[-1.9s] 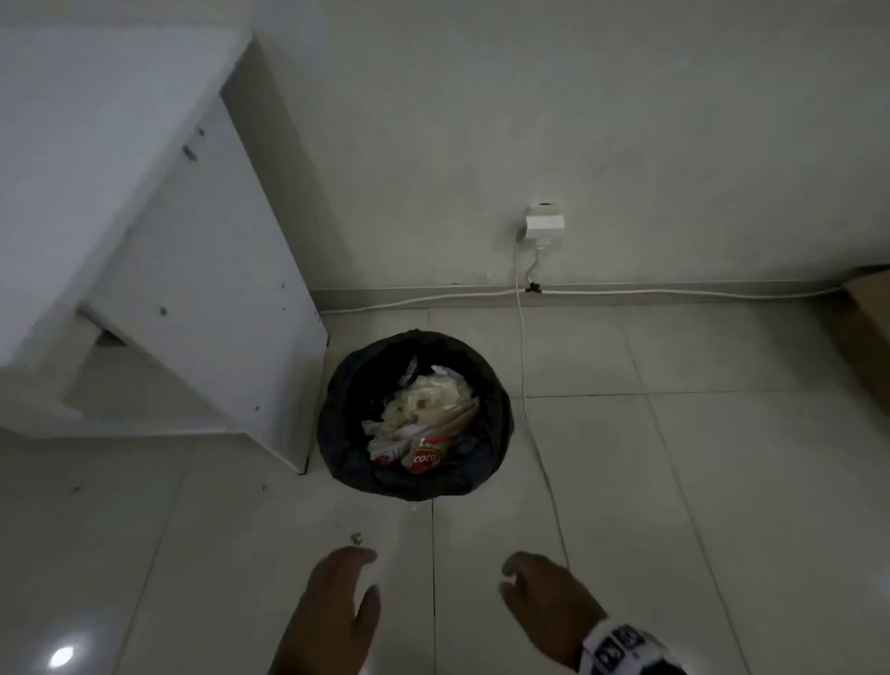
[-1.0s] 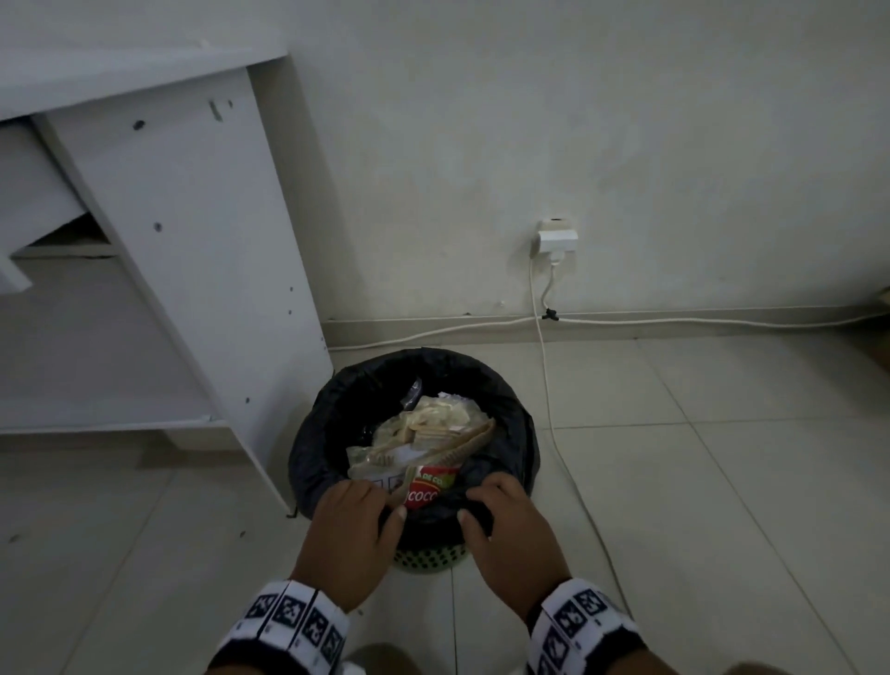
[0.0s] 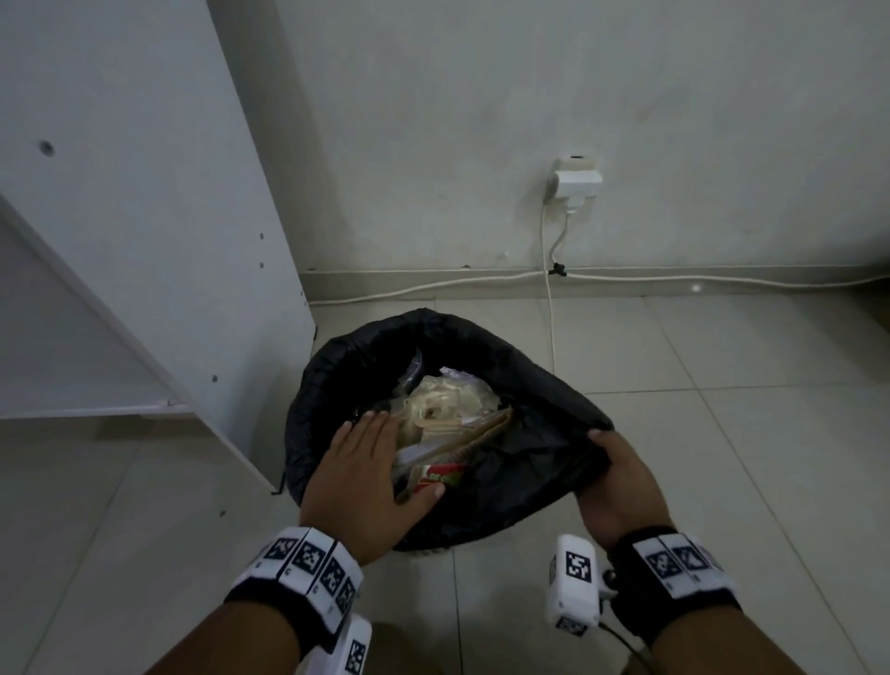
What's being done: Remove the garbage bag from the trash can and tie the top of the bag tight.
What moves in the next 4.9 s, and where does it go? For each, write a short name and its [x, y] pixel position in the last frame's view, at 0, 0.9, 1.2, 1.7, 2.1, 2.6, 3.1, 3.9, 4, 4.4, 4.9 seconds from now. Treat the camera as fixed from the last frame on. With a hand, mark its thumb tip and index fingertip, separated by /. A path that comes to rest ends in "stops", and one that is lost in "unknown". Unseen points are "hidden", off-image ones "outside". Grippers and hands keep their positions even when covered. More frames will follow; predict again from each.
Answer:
black garbage bag with red drawstring: [438, 431] [437, 422] [443, 426] [420, 424] [431, 438] [447, 452] [443, 457] [448, 446] [455, 433] [463, 422] [441, 442]
left hand: [440, 485]/[397, 415] [429, 494]/[406, 428] [430, 488]/[407, 426] [424, 472]/[405, 417] [399, 399]/[417, 367] [347, 394]/[349, 400] [330, 386]/[334, 404] [352, 371]/[346, 378] [366, 378]/[365, 363] [372, 352]/[369, 370] [379, 371]/[359, 377]
right hand: [583, 437]/[571, 427] [501, 347]/[495, 339] [534, 306]/[489, 318] [385, 352]/[380, 371] [437, 469]/[456, 468] [522, 369]/[533, 382] [455, 384]/[460, 394] [448, 324]/[450, 336] [473, 289]/[475, 301] [486, 272]/[488, 286] [426, 339]/[440, 348]

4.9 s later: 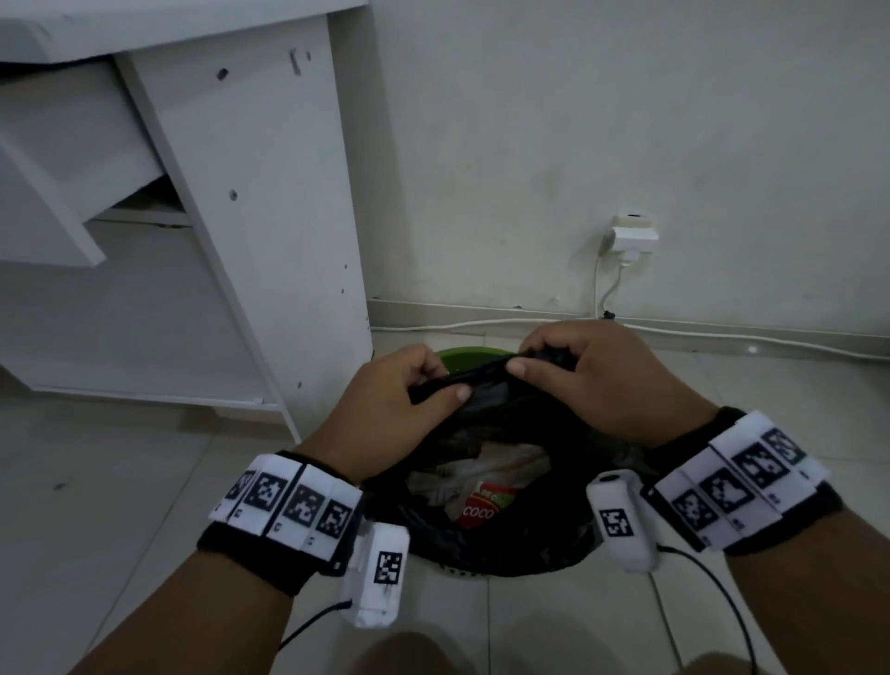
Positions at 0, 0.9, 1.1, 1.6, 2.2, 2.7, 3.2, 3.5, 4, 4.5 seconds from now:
black garbage bag with red drawstring: [494, 466] [502, 437] [496, 436] [491, 427] [483, 395] [494, 394] [525, 410] [534, 408] [525, 435] [540, 464]
left hand: [464, 387]/[446, 391] [427, 408]/[422, 428] [418, 363]/[414, 390] [421, 363]/[426, 388] [357, 297]/[321, 276] [410, 292]/[398, 306] [511, 294]/[496, 309] [490, 302]/[482, 262] [519, 352]/[501, 385] [573, 364]/[581, 326]
right hand: [510, 363]/[520, 372] [489, 284]/[481, 286] [446, 343]/[432, 266] [452, 291]/[457, 269] [486, 372]/[486, 380] [586, 358]/[581, 345] [617, 330]/[600, 308] [662, 302]/[627, 294] [648, 351]/[633, 343] [607, 377]/[579, 340]

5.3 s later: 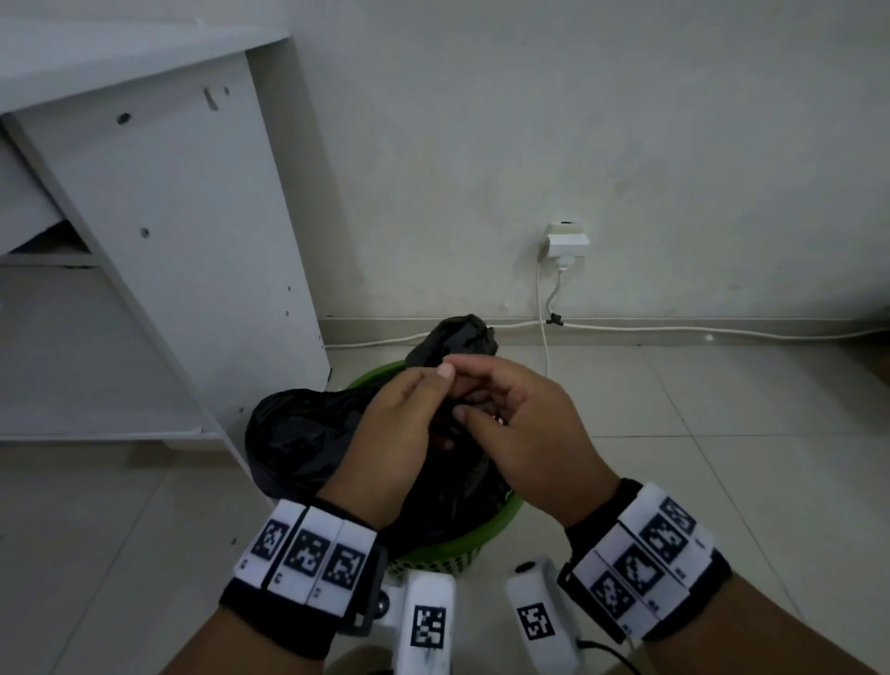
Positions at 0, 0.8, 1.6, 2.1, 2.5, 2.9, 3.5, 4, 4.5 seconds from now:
black garbage bag with red drawstring: [434, 470] [437, 470] [447, 484] [429, 467] [413, 438] [392, 393] [354, 364] [353, 382] [372, 369]
left hand: [447, 371]/[468, 382] [447, 371]/[470, 387] [468, 399]/[486, 382] [452, 380]/[470, 341] [404, 304]/[401, 300] [313, 228]/[307, 225] [475, 297]/[496, 312] [469, 292]/[486, 302] [526, 276]/[500, 232]
right hand: [464, 410]/[449, 364] [459, 394]/[457, 377] [480, 361]/[458, 383] [480, 386]/[474, 375] [520, 344]/[502, 332] [536, 302]/[533, 312] [500, 302]/[497, 267] [517, 307]/[508, 318] [545, 219]/[522, 230]

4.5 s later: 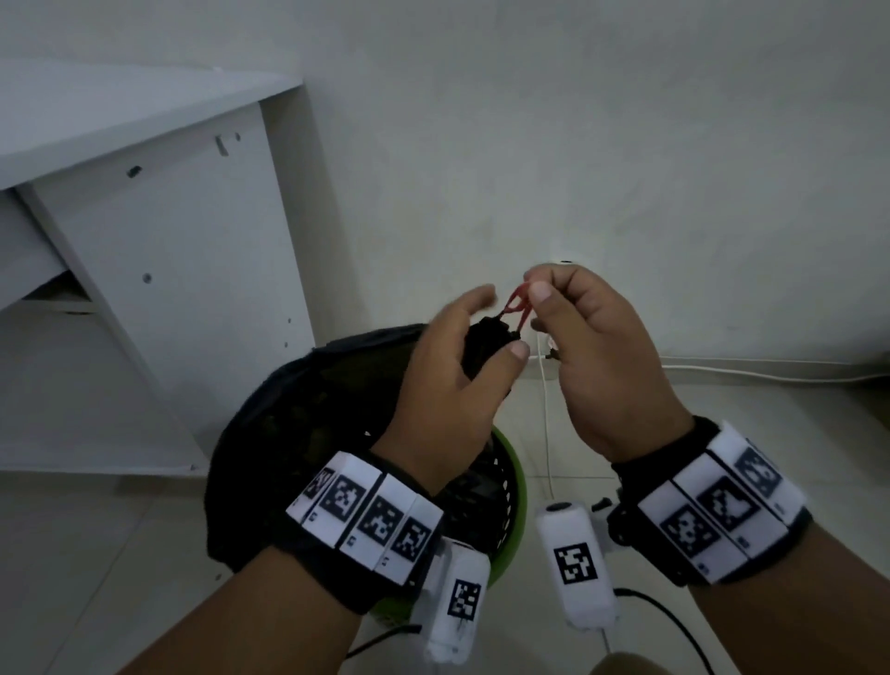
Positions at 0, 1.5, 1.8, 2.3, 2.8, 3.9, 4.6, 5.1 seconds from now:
black garbage bag with red drawstring: [364, 431] [424, 541] [417, 536] [418, 522] [420, 531] [386, 498] [394, 517] [391, 509]
left hand: [520, 345]/[497, 295] [466, 466]/[445, 485] [453, 473]/[430, 491] [450, 450]/[439, 470] [460, 474]/[446, 481] [364, 434]/[363, 425] [398, 426]/[415, 400] [378, 394]/[383, 394]
right hand: [540, 289]/[518, 297] [476, 463]/[458, 453] [475, 471]/[482, 488] [472, 465]/[477, 438] [464, 470]/[468, 477] [402, 469]/[410, 406] [397, 433]/[391, 435] [414, 431]/[406, 428]

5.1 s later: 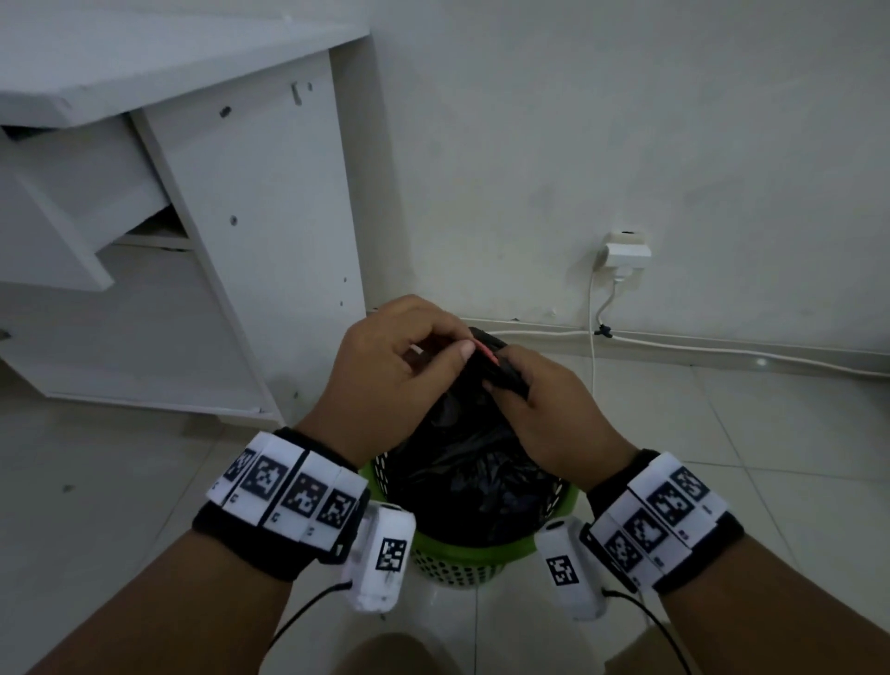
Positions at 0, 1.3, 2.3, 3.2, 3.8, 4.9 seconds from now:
black garbage bag with red drawstring: [466, 452] [459, 457] [472, 473] [462, 449] [462, 441] [477, 462]
left hand: [460, 339]/[466, 338] [449, 412]/[444, 416] [478, 400]/[468, 417] [435, 402]/[422, 426] [417, 381]/[403, 405] [475, 385]/[473, 409]
right hand: [486, 382]/[479, 378] [457, 407]/[468, 415] [477, 415]/[479, 414] [475, 441]/[496, 355] [516, 434]/[518, 438] [490, 356]/[488, 378]

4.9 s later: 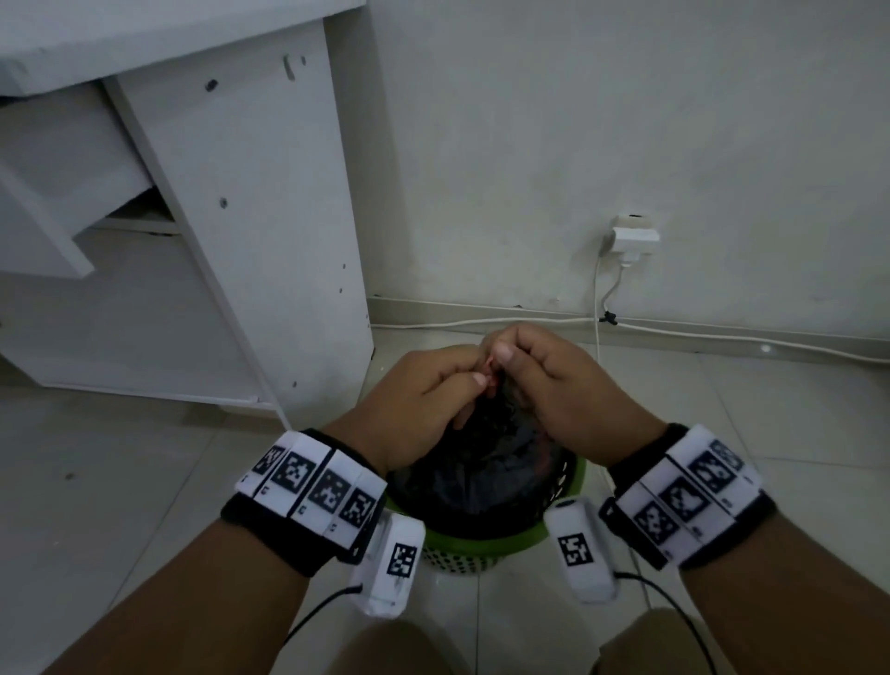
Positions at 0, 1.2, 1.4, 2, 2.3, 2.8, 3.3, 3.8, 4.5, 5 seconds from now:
black garbage bag with red drawstring: [483, 457] [466, 463] [466, 460] [476, 450] [477, 452] [475, 454] [474, 470] [465, 469] [475, 463] [490, 467]
left hand: [481, 377]/[478, 402] [475, 359]/[481, 373] [485, 357]/[489, 361] [462, 344]/[465, 366] [479, 360]/[459, 380] [443, 399]/[411, 413] [485, 391]/[470, 413] [473, 385]/[479, 388] [466, 367]/[481, 367] [483, 391]/[482, 412]
right hand: [497, 347]/[494, 370] [482, 381]/[481, 358] [499, 375]/[494, 369] [542, 343]/[541, 391] [573, 300]/[574, 337] [554, 346]/[575, 375] [479, 345]/[493, 362] [454, 389]/[443, 413] [465, 398]/[472, 401] [489, 364]/[473, 404]

